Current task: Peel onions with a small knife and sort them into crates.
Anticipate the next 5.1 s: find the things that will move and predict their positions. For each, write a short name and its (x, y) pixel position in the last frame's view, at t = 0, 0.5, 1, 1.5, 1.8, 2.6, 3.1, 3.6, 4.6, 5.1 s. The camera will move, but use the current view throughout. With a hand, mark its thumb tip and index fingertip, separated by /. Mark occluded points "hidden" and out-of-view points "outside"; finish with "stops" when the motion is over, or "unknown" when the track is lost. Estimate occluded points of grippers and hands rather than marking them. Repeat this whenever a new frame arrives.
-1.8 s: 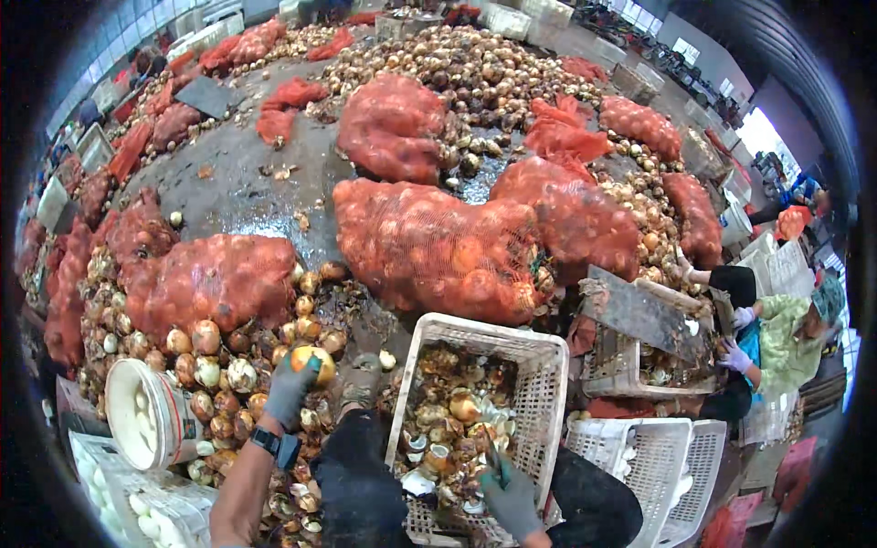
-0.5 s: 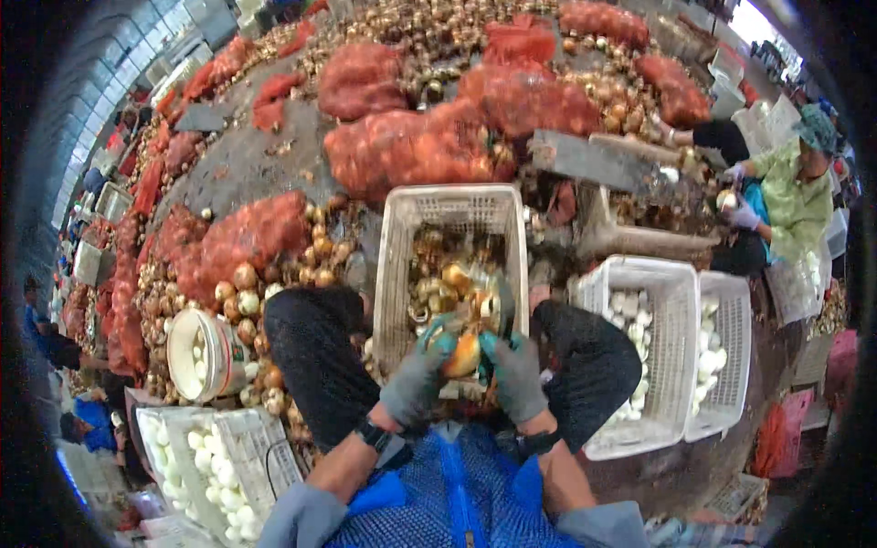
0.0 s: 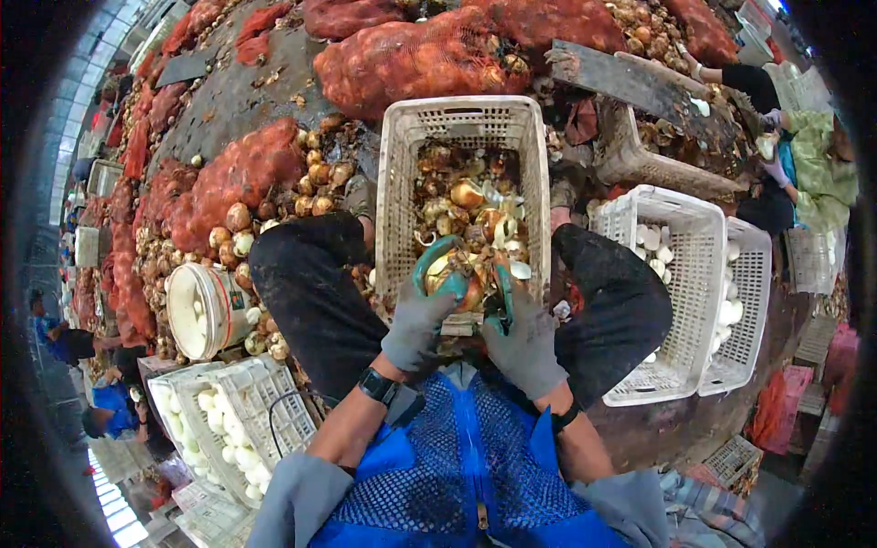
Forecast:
medium yellow onion: (454, 278) (457, 283) (452, 268) (491, 277) (474, 291) (470, 283) (476, 288) (467, 283) (463, 274) (465, 274)
small knife: (499, 293) (480, 283) (511, 256) (538, 246) (514, 266) (509, 284) (512, 289) (514, 256) (497, 287) (499, 281)
left hand: (462, 286)/(454, 244) (466, 288)/(460, 255) (414, 257)/(443, 238) (484, 287)/(477, 252) (476, 283)/(479, 263) (474, 289)/(472, 254) (470, 286)/(474, 268) (465, 280)/(459, 242) (446, 266)/(458, 245) (481, 290)/(457, 241)
right hand: (489, 323)/(505, 270) (493, 312)/(505, 260) (494, 287)/(495, 272) (522, 277)/(524, 258) (504, 290)/(509, 280) (494, 328)/(513, 283) (505, 320)/(517, 272) (500, 297)/(509, 267) (507, 329)/(508, 309) (506, 312)/(511, 294)

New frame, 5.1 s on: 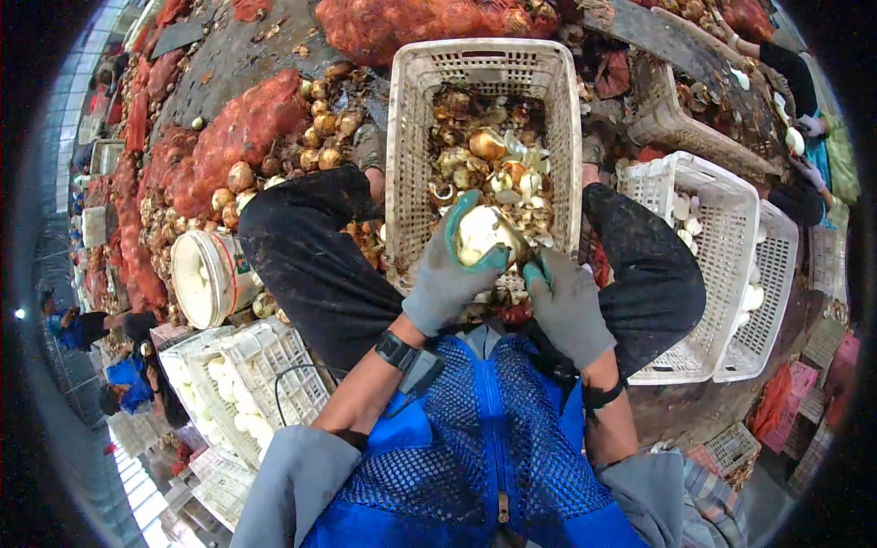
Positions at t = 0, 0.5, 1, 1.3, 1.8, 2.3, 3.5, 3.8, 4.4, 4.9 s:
medium yellow onion: (485, 238) (503, 238) (539, 244) (536, 236) (500, 244) (492, 246) (476, 236) (482, 238) (496, 253) (492, 255)
small knife: (523, 247) (541, 236) (576, 214) (581, 210) (543, 231) (524, 248) (499, 255) (512, 238) (523, 246) (526, 244)
left hand: (503, 258)/(477, 199) (494, 259)/(485, 203) (500, 255)/(506, 206) (495, 249)/(479, 203) (496, 240)/(492, 205) (491, 239)/(498, 205) (462, 222)/(475, 200) (468, 224)/(478, 205) (497, 242)/(499, 208) (496, 244)/(496, 218)
right hand: (529, 282)/(536, 262) (542, 270)/(556, 242) (579, 234)/(546, 233) (578, 226)/(543, 223) (538, 277)/(541, 258) (533, 300)/(532, 281) (507, 282)/(512, 269) (511, 271)/(517, 243) (532, 290)/(536, 271) (527, 278)/(527, 269)

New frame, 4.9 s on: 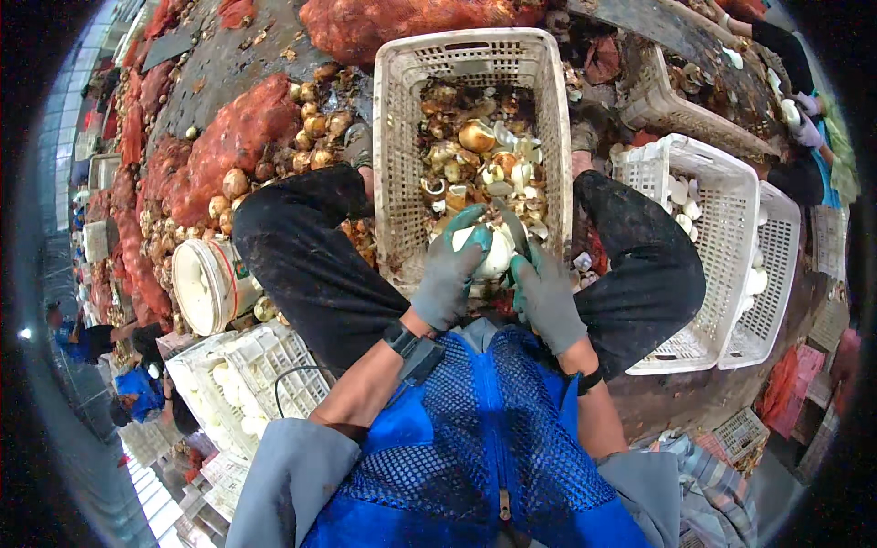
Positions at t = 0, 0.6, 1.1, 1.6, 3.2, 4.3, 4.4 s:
medium yellow onion: (484, 249) (482, 237) (489, 241) (486, 244) (507, 249) (499, 272) (500, 270)
small knife: (518, 237) (513, 230) (516, 232) (513, 244) (534, 270) (537, 219) (542, 217)
left hand: (486, 238)/(486, 212) (458, 222)/(481, 202) (469, 225)/(490, 206) (491, 247)/(480, 215) (521, 271)/(491, 198) (505, 276)/(502, 241) (505, 274)/(502, 239)
right hand: (520, 272)/(521, 262) (514, 285)/(518, 265) (510, 278)/(516, 273) (517, 272)/(526, 243) (534, 238)/(512, 236) (525, 251)/(531, 253) (526, 251)/(531, 255)

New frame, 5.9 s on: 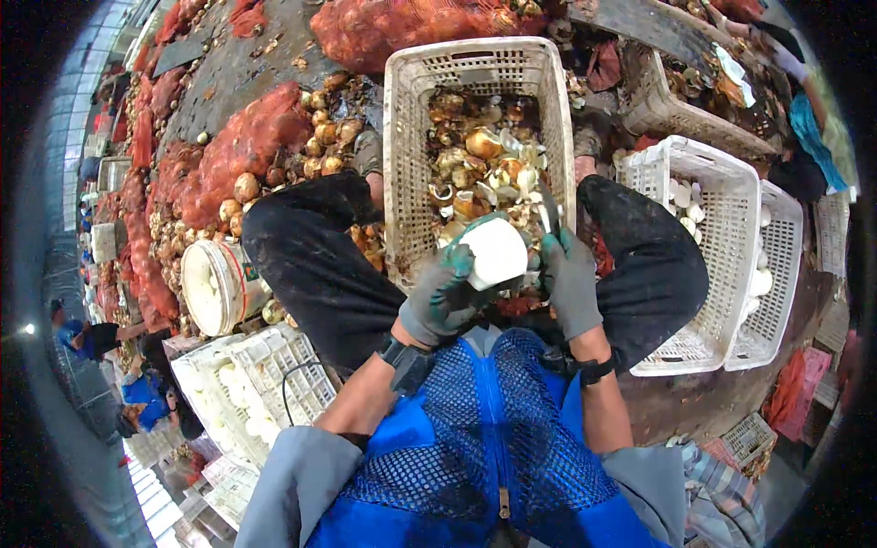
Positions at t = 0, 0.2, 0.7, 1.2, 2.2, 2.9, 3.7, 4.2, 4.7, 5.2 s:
medium yellow onion: (492, 253) (465, 241) (235, 230) (210, 304) hidden hidden hidden hidden hidden hidden
small knife: (552, 218) (550, 213) (559, 219) (546, 217) (573, 229) (552, 222) (446, 143) (529, 152) (528, 222) (516, 253)
large orange-brown onion: (247, 188) (247, 188) (247, 188) (247, 188) (248, 183) (263, 220) (229, 212) (441, 226) (438, 239) (458, 243)
left hand: (465, 246)/(495, 229) (419, 224)/(479, 208) (196, 250)/(233, 194) (201, 303)/(210, 291) (260, 190)/(234, 191) (278, 219)/(258, 219) (235, 223)/(249, 182) (457, 219)/(447, 175) (437, 224)/(461, 202) (458, 227)/(462, 202)
right hand: (547, 248)/(545, 240) (543, 246)/(548, 237) (548, 238)/(548, 242) (540, 244)/(543, 237) (562, 255)/(569, 248) (546, 248)/(551, 247) (435, 196)/(442, 162) (512, 196)/(512, 191) (514, 268)/(524, 236) (518, 299)/(538, 248)

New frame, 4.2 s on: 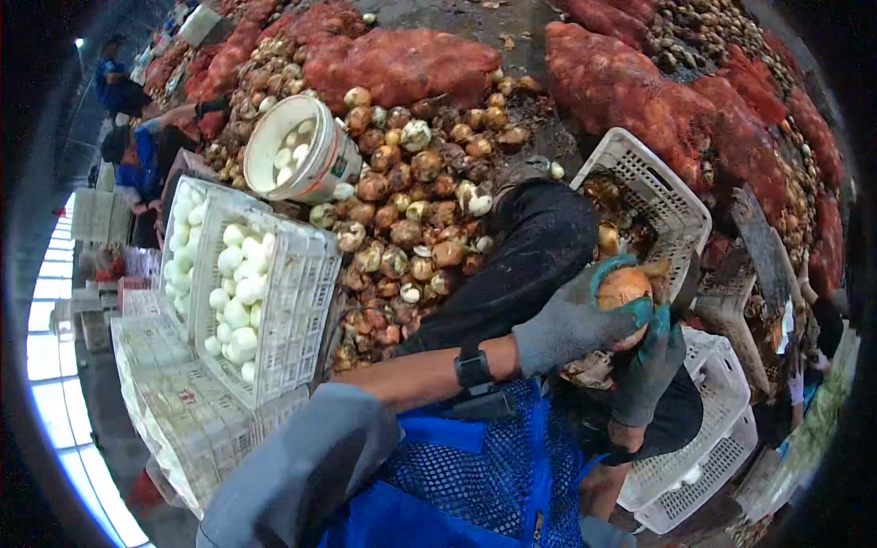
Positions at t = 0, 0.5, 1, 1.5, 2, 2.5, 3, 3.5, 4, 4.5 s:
small knife: (681, 296) (641, 333) (602, 342) (601, 351) (627, 333) (659, 343) (641, 345) (604, 357) (599, 345) (609, 355)
large orange-brown onion: (623, 304) (600, 304) (607, 317) (611, 327) (621, 322) (641, 343) (631, 337) (629, 323) (621, 322) (636, 323)
left hand: (642, 311)/(630, 267) (601, 292)/(607, 283) (605, 303)/(601, 282) (606, 312)/(606, 294) (588, 292)/(600, 286) (624, 339)/(625, 302) (607, 308)/(615, 314) (616, 315)/(609, 276) (606, 314)/(603, 279) (612, 346)/(621, 269)
right hand: (656, 314)/(647, 306) (614, 356)/(629, 339) (580, 374)/(617, 349) (588, 357)/(619, 334) (603, 355)/(618, 343) (629, 361)/(634, 341) (609, 367)/(619, 356) (580, 398)/(588, 393) (578, 386)/(587, 374) (581, 391)/(588, 374)

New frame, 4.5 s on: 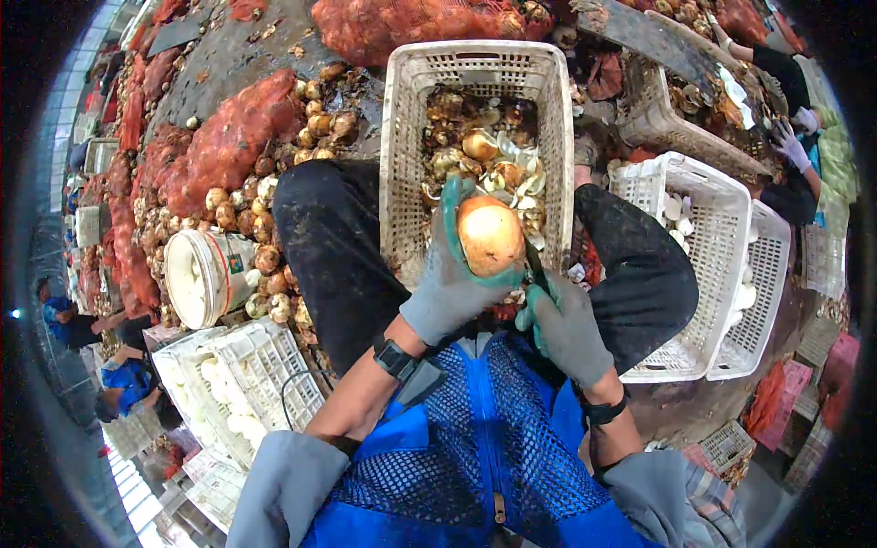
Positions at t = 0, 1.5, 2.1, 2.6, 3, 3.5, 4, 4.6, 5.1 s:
small knife: (534, 264) (553, 221) (535, 261) (625, 178) (555, 226) (570, 241) (524, 280) (525, 258) (546, 240)
large orange-brown onion: (489, 237) (487, 249) (503, 257) (508, 273) (508, 263) (502, 257) (499, 257) (498, 255) (506, 268)
left hand: (516, 262)/(459, 184) (470, 232)/(498, 218) (489, 255)/(517, 229) (493, 241)/(519, 238) (494, 243)/(504, 210) (500, 258)/(499, 210) (521, 279)/(500, 209) (519, 279)/(495, 214) (505, 261)/(505, 229)
right hand: (527, 320)/(526, 296) (535, 245)/(527, 256) (529, 296)/(524, 279) (596, 198)/(582, 206) (545, 259)/(542, 256) (558, 266)/(551, 247) (531, 313)/(551, 261) (532, 288)/(535, 248) (548, 265)/(551, 242)

